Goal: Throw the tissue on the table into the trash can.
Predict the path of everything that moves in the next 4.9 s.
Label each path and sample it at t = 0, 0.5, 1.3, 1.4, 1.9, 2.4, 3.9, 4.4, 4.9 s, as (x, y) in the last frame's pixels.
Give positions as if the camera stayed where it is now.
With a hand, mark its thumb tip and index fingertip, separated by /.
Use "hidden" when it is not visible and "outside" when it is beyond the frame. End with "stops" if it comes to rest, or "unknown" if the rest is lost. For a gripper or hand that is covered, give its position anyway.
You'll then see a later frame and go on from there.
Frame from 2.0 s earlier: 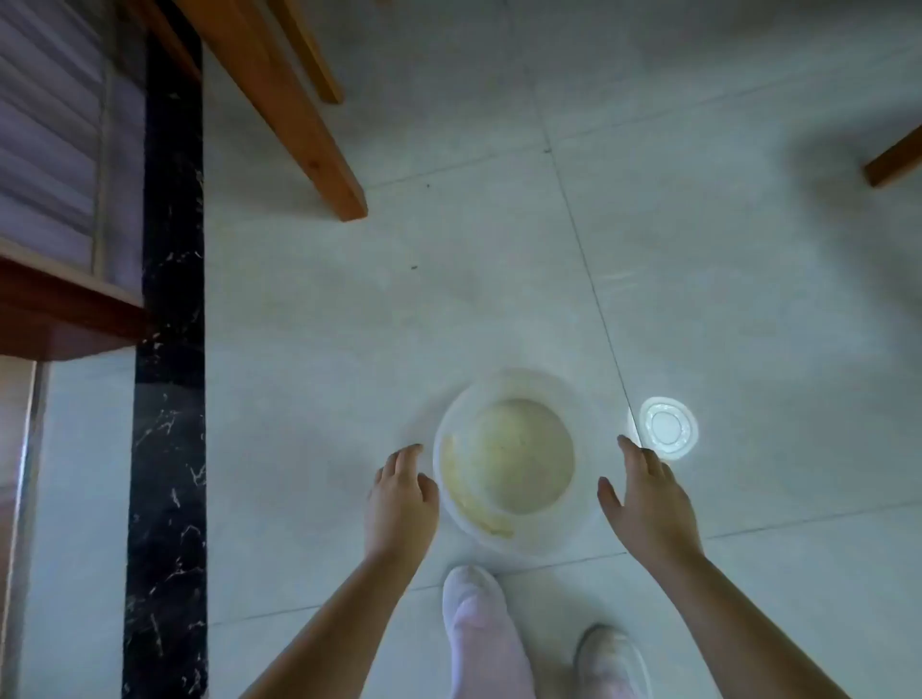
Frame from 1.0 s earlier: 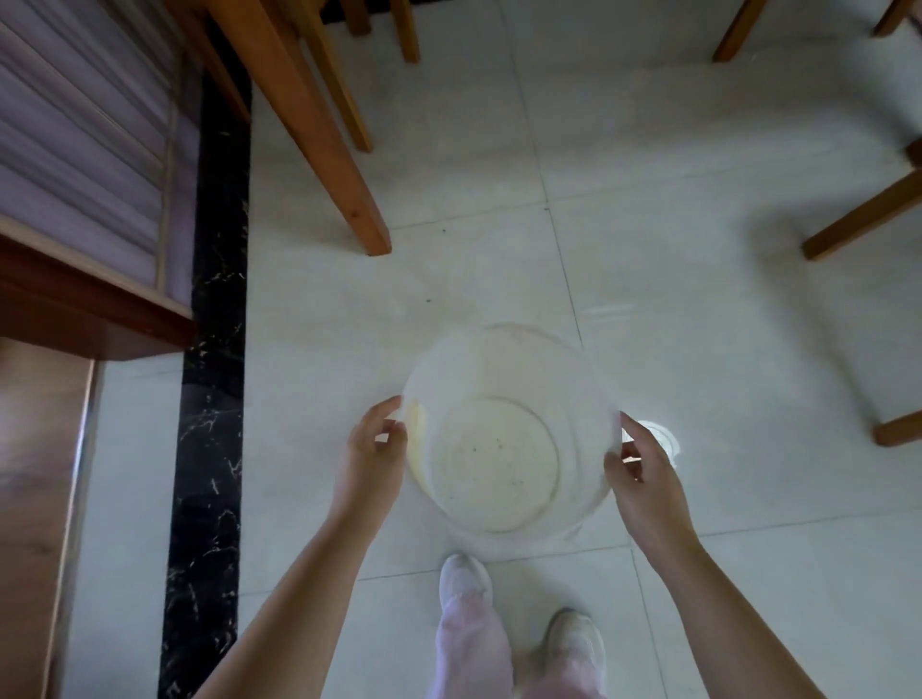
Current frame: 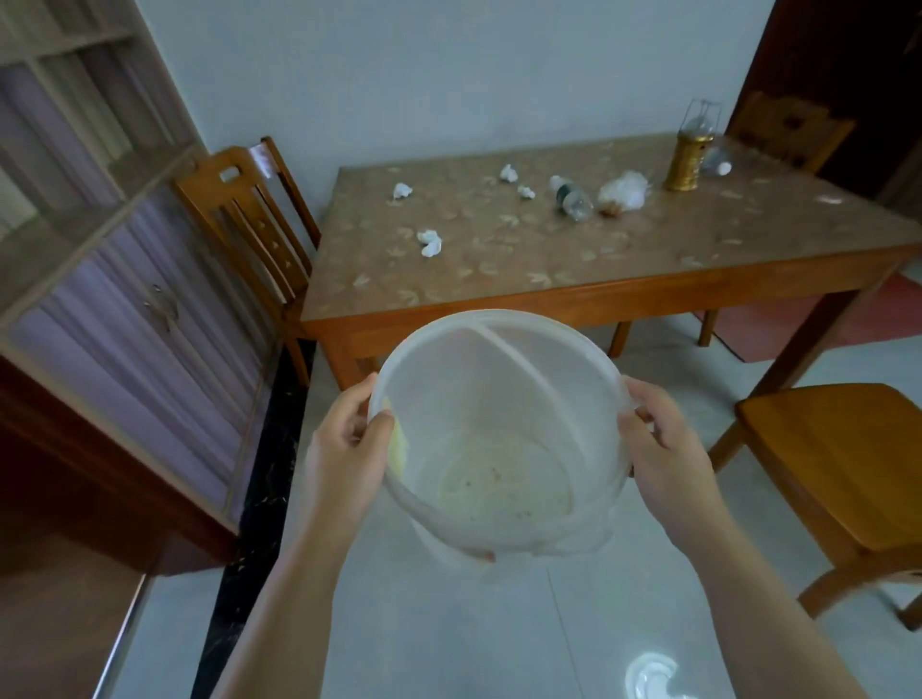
translucent plastic bucket: (500, 437) (478, 353) (316, 313) (331, 310) (431, 214) (401, 185) (297, 152) (312, 155) (318, 156)
left hand: (386, 416)/(387, 371) (308, 303)/(301, 243) (144, 280)/(142, 224) (168, 275)/(165, 224) (325, 200)/(320, 162) (317, 178)/(310, 149) (258, 140)/(251, 119) (275, 142)/(271, 120) (281, 142)/(275, 122)
right hand: (622, 405)/(607, 375) (655, 282)/(634, 235) (471, 238)/(441, 197) (470, 240)/(449, 205) (524, 171)/(512, 147) (469, 159)/(458, 142) (396, 195)/(402, 197) (422, 243)/(435, 239) (432, 249)/(438, 251)

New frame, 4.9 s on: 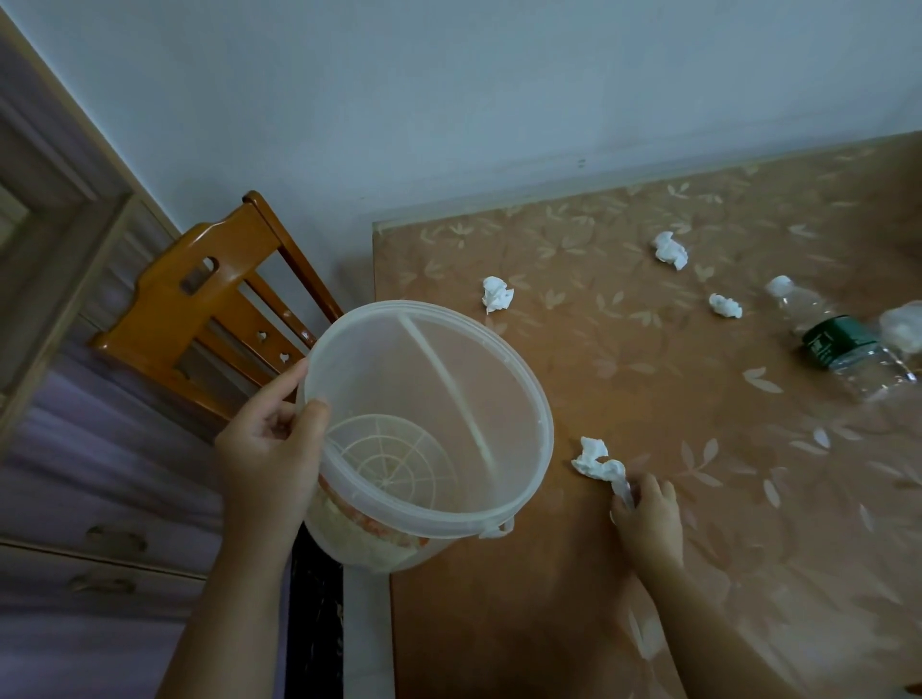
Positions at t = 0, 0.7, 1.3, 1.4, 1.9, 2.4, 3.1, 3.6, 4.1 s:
translucent plastic bucket: (422, 432) (438, 440) (453, 422) (455, 417) (372, 424) (183, 409) (157, 362) (238, 245) (318, 213)
crumpled white tissue: (602, 466) (615, 444) (574, 333) (546, 339) (420, 470) (236, 455) (215, 398) (279, 286) (341, 254)
left hand: (321, 403)/(300, 353) (332, 405)/(312, 353) (346, 395)/(332, 350) (351, 394)/(337, 352) (264, 400)/(244, 358) (76, 385)/(48, 352) (75, 342)/(57, 315) (168, 220)/(155, 190) (261, 175)/(265, 154)
right hand: (618, 496)/(625, 490) (635, 473)/(634, 477) (601, 367)/(606, 379) (580, 374)/(584, 385) (499, 389)/(499, 380) (313, 384)/(315, 368) (272, 333)/(259, 313) (336, 245)/(324, 220) (398, 222)/(401, 205)

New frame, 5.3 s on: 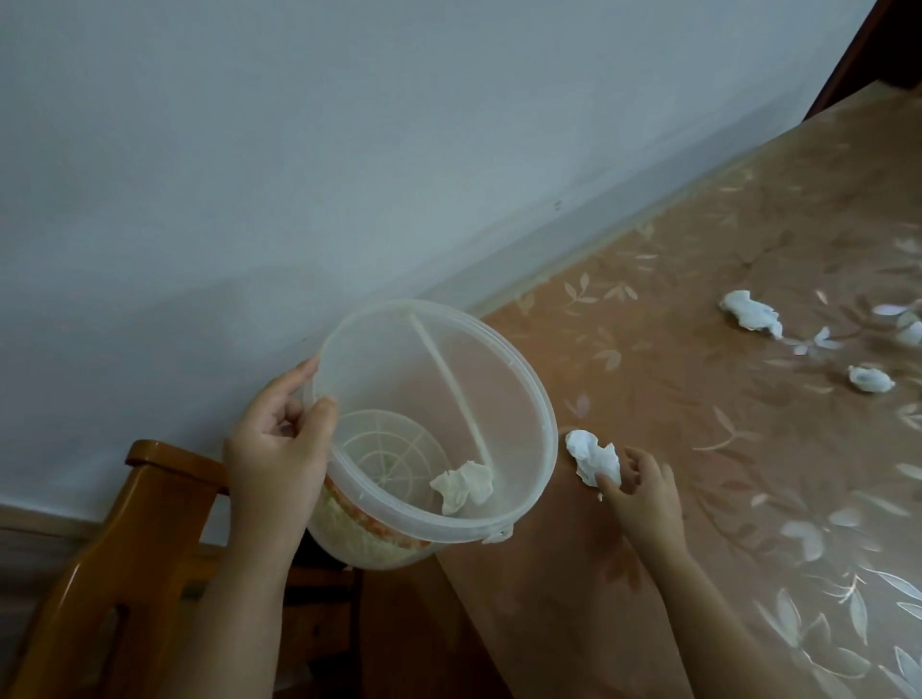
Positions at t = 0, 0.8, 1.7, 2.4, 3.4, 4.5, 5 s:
translucent plastic bucket: (429, 432) (433, 464) (461, 558) outside hidden hidden hidden
crumpled white tissue: (462, 486) (466, 524) (490, 646) outside hidden hidden hidden
crumpled white tissue: (592, 457) (601, 469) (538, 534) outside hidden hidden hidden
left hand: (324, 399)/(315, 350) (328, 427)/(317, 380) (365, 477)/(358, 444) outside unknown
right hand: (598, 471)/(619, 448) (617, 493)/(616, 489) (576, 562)/(585, 543) outside unknown

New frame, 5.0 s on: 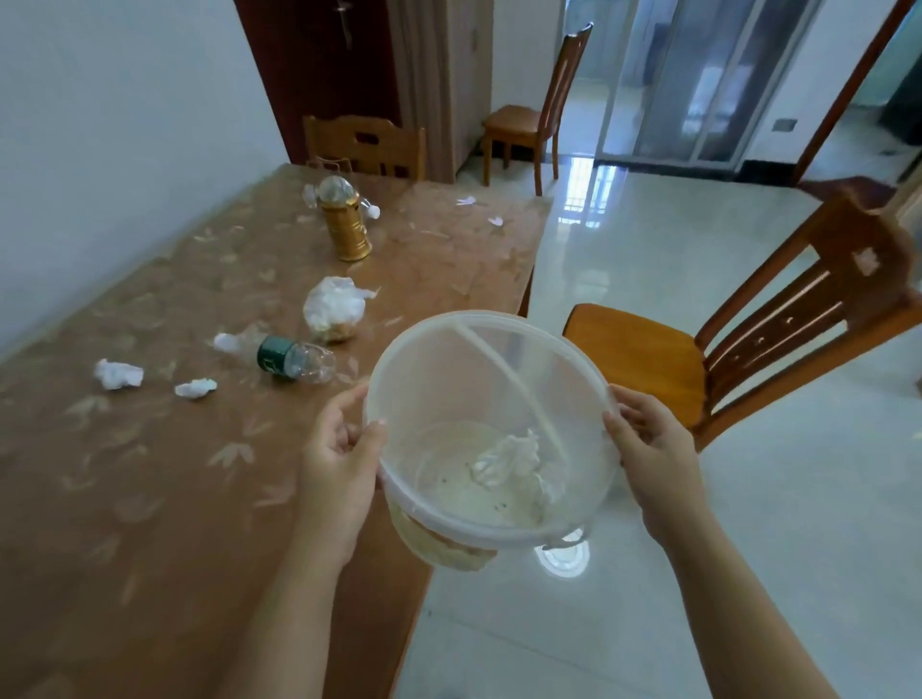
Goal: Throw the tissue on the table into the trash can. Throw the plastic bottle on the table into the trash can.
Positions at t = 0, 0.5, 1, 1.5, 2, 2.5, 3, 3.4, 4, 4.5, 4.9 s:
translucent plastic bucket: (490, 437) (476, 303) (369, 286) (251, 333) (223, 354) (199, 362) (205, 369) (225, 353) (251, 319) (269, 297) (267, 304)
crumpled white tissue: (539, 490) (517, 327) (421, 292) (306, 326) (277, 342) (248, 345) (255, 351) (272, 340) (295, 318) (308, 304) (311, 306)
crumpled white tissue: (506, 458) (493, 318) (388, 292) (271, 333) (243, 356) (219, 360) (224, 367) (242, 354) (264, 328) (275, 311) (277, 317)
clear plastic bottle with green label: (279, 356) (279, 356) (279, 356) (279, 356) (279, 356) (279, 356) (276, 354) (260, 302) (268, 276) (298, 302) (287, 284)
left hand: (380, 419)/(377, 382) (391, 304)/(383, 273) (283, 320)/(264, 278) (176, 383)/(124, 348) (145, 392)/(88, 370) (137, 417)/(70, 405) (141, 424)/(75, 412) (152, 405)/(95, 383) (180, 367)/(131, 330) (210, 335)/(172, 292) (199, 334)/(160, 293)
right hand: (602, 399)/(605, 382) (543, 264)/(538, 250) (416, 237)/(405, 224) (290, 273)/(281, 262) (252, 302)/(238, 298) (280, 366)/(274, 338) (289, 363)/(276, 338) (281, 307)/(263, 284) (294, 264)/(252, 251) (270, 279)/(258, 271) (240, 260)/(230, 261)

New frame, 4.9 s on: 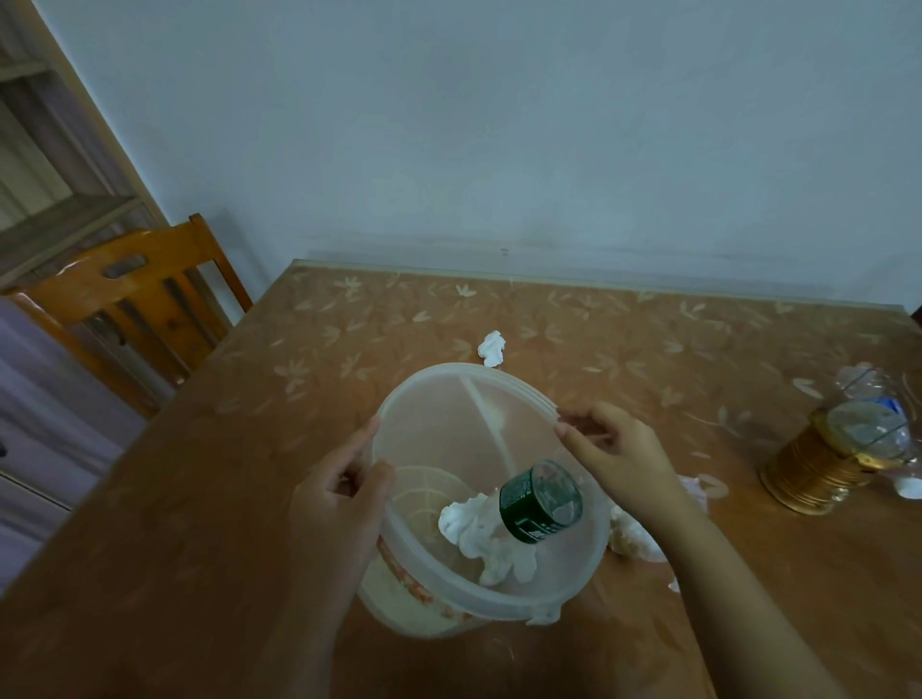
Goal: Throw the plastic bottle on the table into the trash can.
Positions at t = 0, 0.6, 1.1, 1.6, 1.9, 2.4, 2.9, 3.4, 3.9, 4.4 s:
translucent plastic bucket: (483, 499) (449, 477) (308, 451) (261, 414) (307, 384) (334, 344) (325, 343) (315, 353) (295, 378) (293, 390)
crumpled white tissue: (507, 559) (502, 514) (389, 471) (299, 437) (340, 406) (368, 365) (358, 365) (352, 375) (334, 401) (328, 416)
crumpled white tissue: (468, 522) (456, 497) (324, 471) (264, 430) (308, 396) (339, 356) (330, 354) (321, 364) (300, 390) (295, 402)
small crumpled white tissue: (492, 412) (492, 412) (492, 412) (492, 412) (492, 412) (492, 412) (487, 418) (464, 448) (444, 432) (398, 381)
clear plastic bottle with green label: (539, 502) (513, 453) (343, 416) (247, 363) (287, 338) (352, 306) (345, 307) (336, 314) (313, 335) (308, 347)
left hand: (389, 463)/(388, 416) (354, 460)/(343, 420) (218, 437)/(207, 407) (188, 401)/(170, 370) (241, 376)/(225, 339) (274, 340)/(259, 308) (262, 340)/(250, 311) (251, 352)/(235, 318) (226, 372)/(209, 340) (233, 382)/(211, 344)
right hand: (555, 423)/(551, 411) (555, 460)/(558, 437) (413, 427)/(414, 410) (364, 399)/(366, 381) (399, 375)/(400, 360) (466, 382)/(483, 370) (475, 421)/(491, 406) (455, 446)/(464, 438) (435, 443)/(438, 428) (390, 396)/(385, 375)

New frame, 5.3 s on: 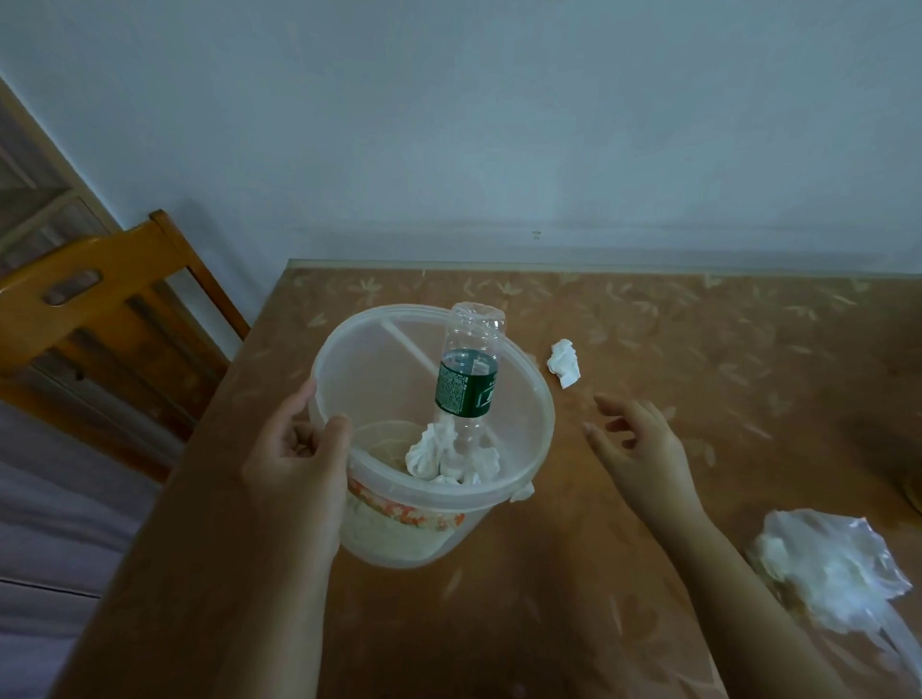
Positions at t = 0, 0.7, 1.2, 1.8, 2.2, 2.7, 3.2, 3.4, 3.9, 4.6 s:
translucent plastic bucket: (429, 432) (447, 337) (438, 328) (432, 338) (432, 362) (442, 405) (473, 503) (471, 540) (528, 654) outside
crumpled white tissue: (483, 464) (498, 363) (488, 350) (486, 359) (489, 383) (504, 431) (540, 545) hidden hidden hidden
crumpled white tissue: (429, 450) (454, 354) (450, 342) (446, 354) (448, 377) (457, 423) (477, 521) (477, 563) (539, 680) outside
crumpled white tissue: (563, 363) (563, 363) (563, 363) (555, 377) (559, 395) (593, 391) (606, 419) (549, 500) outside outside
small crumpled white tissue: (447, 480) (468, 377) (463, 365) (460, 376) (460, 399) (472, 448) (493, 566) (493, 615) hidden hidden
clear plastic bottle with green label: (465, 383) (482, 301) (472, 294) (467, 304) (469, 322) (481, 357) (519, 441) (519, 468) (577, 575) outside
left hand: (340, 416)/(320, 377) (366, 328)/(342, 297) (360, 319)/(347, 293) (351, 328)/(334, 304) (345, 350)/(327, 322) (343, 389)/(324, 359) (357, 475)/(336, 437) (352, 511)/(325, 462) (383, 602)/(364, 545) outside
right hand: (583, 426)/(592, 395) (577, 375)/(584, 364) (558, 366)/(568, 343) (549, 389)/(554, 373) (565, 415)/(562, 403) (597, 415)/(598, 400) (618, 464)/(619, 443) (606, 514)/(601, 478) (718, 660)/(719, 618) outside

